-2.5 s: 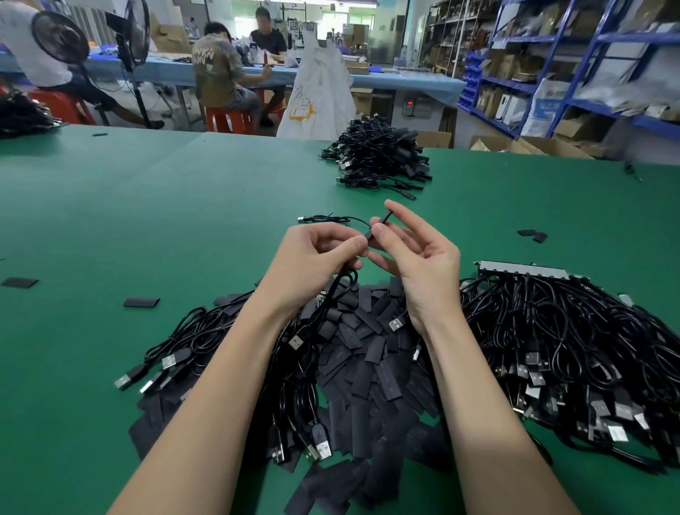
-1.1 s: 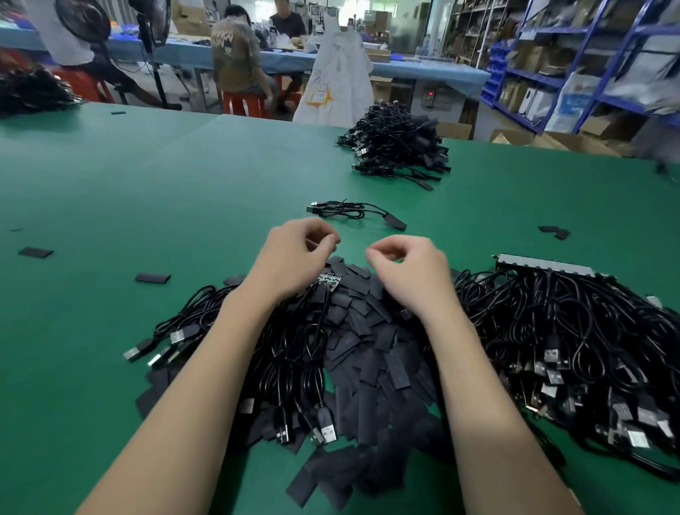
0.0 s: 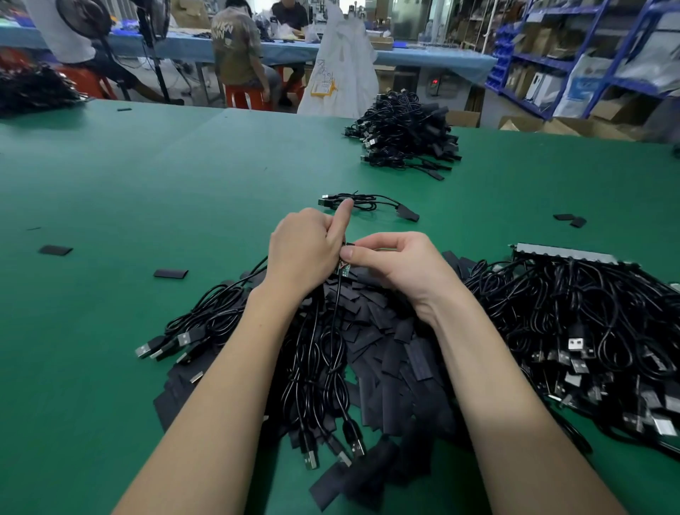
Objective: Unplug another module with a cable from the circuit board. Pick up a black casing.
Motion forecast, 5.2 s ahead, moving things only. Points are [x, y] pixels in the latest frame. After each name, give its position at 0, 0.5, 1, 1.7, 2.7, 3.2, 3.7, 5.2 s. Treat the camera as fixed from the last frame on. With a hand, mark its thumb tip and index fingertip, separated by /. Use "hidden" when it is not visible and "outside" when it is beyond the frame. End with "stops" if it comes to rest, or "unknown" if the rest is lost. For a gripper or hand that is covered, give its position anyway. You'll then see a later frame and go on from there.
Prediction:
green circuit board with attached cables: [327, 270] [330, 270] [338, 286] stops
black USB cable with module: [337, 366] [339, 363] [349, 352] [344, 329] [349, 330] [348, 331] [347, 332] [354, 332]
flat black casing: hidden hidden hidden hidden hidden [373, 292] [406, 239] [419, 225]
left hand: [351, 196]/[333, 249] [349, 199]/[348, 260] [347, 204]/[346, 228] [339, 243]/[340, 238] [371, 250]/[360, 234] [369, 253]/[357, 237] [372, 252]/[359, 239] [387, 256]/[376, 240]
right hand: [338, 253]/[347, 251] [339, 256]/[350, 254] [359, 249]/[367, 245] [354, 308]/[352, 295] [388, 304]/[380, 294] [374, 298]/[375, 293] [394, 252]/[404, 246] [413, 222]/[412, 218]

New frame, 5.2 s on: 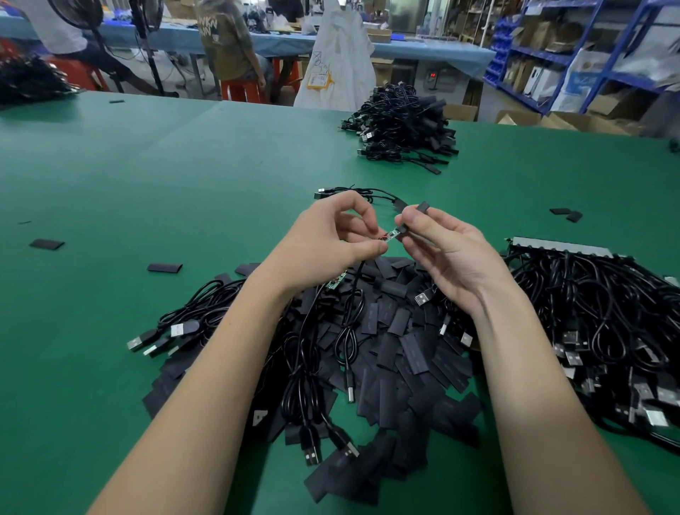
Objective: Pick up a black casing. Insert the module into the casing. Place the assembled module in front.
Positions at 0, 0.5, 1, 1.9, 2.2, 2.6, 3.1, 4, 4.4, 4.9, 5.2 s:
black USB cable with module: [348, 326] [351, 316] [352, 314] [353, 305] [353, 306] [352, 304] [352, 303] [361, 244] [376, 194] [334, 197] [342, 198]
flat black casing: [413, 218] [409, 214] [405, 216] [401, 214] [398, 216] [391, 210] [390, 210] [426, 169] [411, 192] [400, 210] [400, 210]
left hand: [382, 249]/[370, 234] [384, 244]/[375, 231] [383, 244]/[381, 234] [381, 238]/[377, 231] [380, 236]/[377, 240] [375, 231]/[377, 237] [373, 228]/[374, 236] [393, 189]/[392, 196] [385, 184]/[389, 189] [382, 211]/[377, 199] [368, 198]/[364, 202]
right hand: [408, 215]/[407, 211] [401, 208]/[401, 207] [393, 212]/[396, 212] [394, 205]/[396, 209] [388, 207]/[392, 210] [391, 201]/[397, 187] [387, 202]/[391, 190] [461, 195]/[438, 199] [451, 200]/[433, 208] [440, 202]/[424, 210] [421, 200]/[407, 216]

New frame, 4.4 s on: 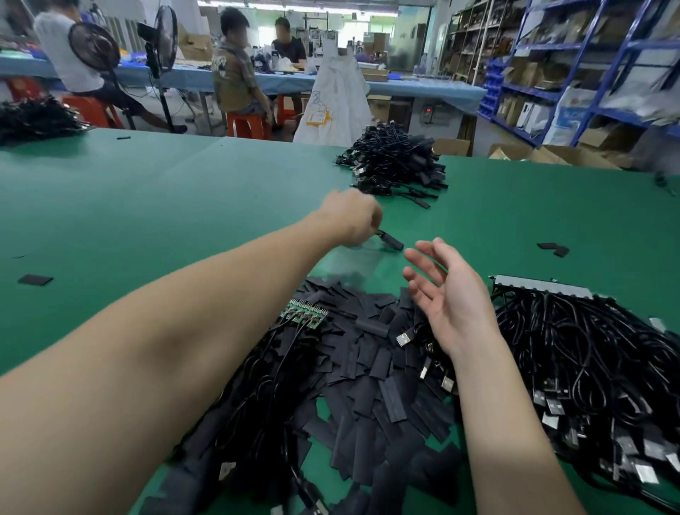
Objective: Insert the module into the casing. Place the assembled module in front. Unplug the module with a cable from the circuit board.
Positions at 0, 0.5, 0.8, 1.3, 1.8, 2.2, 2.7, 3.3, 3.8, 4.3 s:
green circuit board with attached cables: [304, 313] [304, 313] [304, 313] [303, 317] [301, 294] [302, 297] [302, 299] [302, 294] [298, 312] [298, 312]
black USB cable with module: [361, 233] [321, 235] [320, 241] stops
flat black casing: [392, 233] [386, 247] stops
black USB cable with module: hidden hidden hidden [287, 401] [291, 394] [290, 397] [289, 404] [288, 402] [301, 374] [292, 369]
black USB cable with module: hidden hidden hidden [275, 418] [275, 405] [273, 409] [272, 415] [273, 413] [307, 428] [307, 428]
left hand: [372, 221]/[376, 225] [369, 247]/[365, 235] [351, 237]/[348, 241] [320, 253]/[315, 274] [320, 240]/[301, 279] [321, 231]/[301, 282] [319, 231]/[295, 284] [313, 223]/[295, 283] [345, 243]/[344, 257] [341, 271]/[344, 273]
right hand: [431, 241]/[414, 248] [421, 243]/[405, 250] [402, 241]/[388, 256] [318, 310]/[327, 313] [314, 293]/[317, 280] [306, 290]/[316, 292] [306, 294]/[315, 290] [304, 293]/[312, 286] [358, 258]/[364, 254] [368, 289]/[378, 295]

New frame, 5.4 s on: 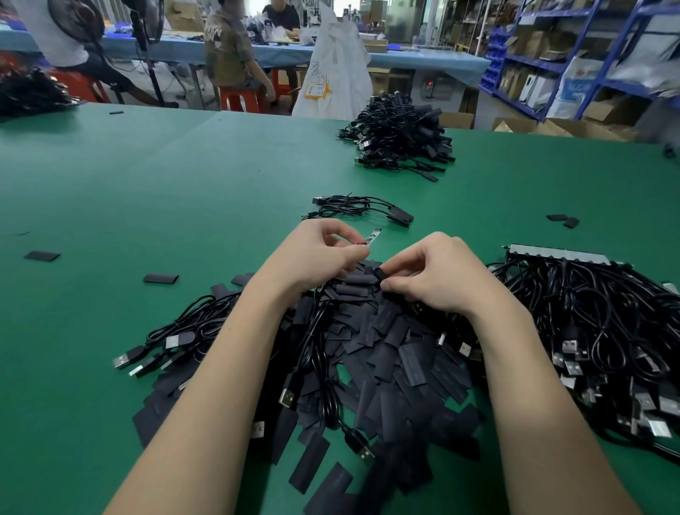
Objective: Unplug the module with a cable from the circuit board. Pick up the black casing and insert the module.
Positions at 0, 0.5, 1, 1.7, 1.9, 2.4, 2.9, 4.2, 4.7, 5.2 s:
black USB cable with module: [309, 340] [307, 340] [304, 338] [310, 325] [310, 325] [310, 323] [308, 322] [311, 321] [317, 319] [379, 204]
flat black casing: [381, 275] [408, 216] [408, 220] [399, 222] [398, 222] [392, 224] [389, 220] [385, 225] [396, 225] [429, 173]
left hand: [366, 247]/[362, 249] [375, 248]/[373, 248] [376, 250]/[378, 248] [375, 243]/[370, 241] [376, 243]/[371, 242] [375, 242]/[370, 240] [375, 237]/[366, 235] [374, 241]/[365, 237] [376, 255]/[371, 267] [392, 158]/[392, 162]
right hand: [380, 286]/[379, 276] [404, 220]/[406, 209] [408, 224]/[405, 215] [398, 223]/[396, 220] [397, 223]/[396, 220] [389, 227]/[390, 221] [386, 221]/[394, 205] [381, 223]/[387, 205] [393, 222]/[402, 206] [451, 208]/[441, 208]

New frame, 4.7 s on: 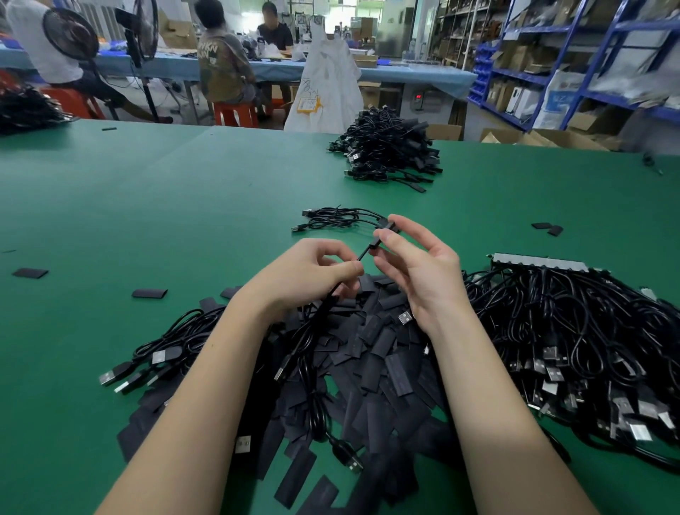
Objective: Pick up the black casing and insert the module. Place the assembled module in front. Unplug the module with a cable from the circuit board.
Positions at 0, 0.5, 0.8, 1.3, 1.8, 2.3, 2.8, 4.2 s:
black USB cable with module: [305, 330] [367, 216] [316, 217] [327, 220] stops
flat black casing: [381, 236] [413, 186] [386, 237] stops
black USB cable with module: [314, 404] [314, 404] [314, 404] [314, 404] [314, 404] [293, 410] [306, 407] [317, 367]
left hand: [362, 266]/[357, 277] [377, 171]/[377, 175] [361, 214]/[365, 211] [349, 239]/[345, 244] [312, 268]/[311, 275] [313, 238]/[291, 267] [322, 221]/[301, 271] [348, 254]/[348, 256]
right hand: [378, 233]/[387, 217] [434, 219]/[425, 219] [431, 220]/[422, 221] [400, 232]/[395, 234] [359, 252]/[353, 262] [304, 288]/[311, 284] [304, 281]/[315, 275] [357, 241]/[353, 246]

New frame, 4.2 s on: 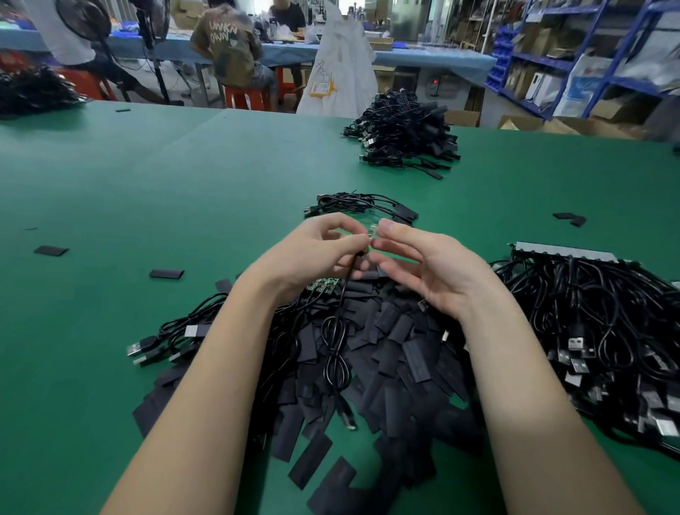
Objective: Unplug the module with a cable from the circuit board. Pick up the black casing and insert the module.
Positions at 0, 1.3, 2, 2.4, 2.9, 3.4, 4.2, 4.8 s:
black USB cable with module: [336, 351] [341, 345] [340, 342] [341, 343] [340, 343] [342, 345] [343, 333] [343, 333]
flat black casing: hidden [387, 239] [408, 222] [411, 216] [407, 223] [397, 229] stops
left hand: [367, 239]/[366, 241] [376, 244]/[376, 242] [382, 249]/[376, 237] [386, 252]/[384, 241] [385, 257]/[383, 243] [387, 255]/[379, 242] [386, 245]/[382, 242] [382, 245]/[378, 244]
right hand: [377, 225]/[373, 230] [379, 246]/[383, 235] [405, 227]/[409, 215] [410, 220]/[416, 210] [407, 227]/[410, 213] [398, 232]/[402, 221] [403, 227]/[407, 220] [397, 228]/[399, 223]

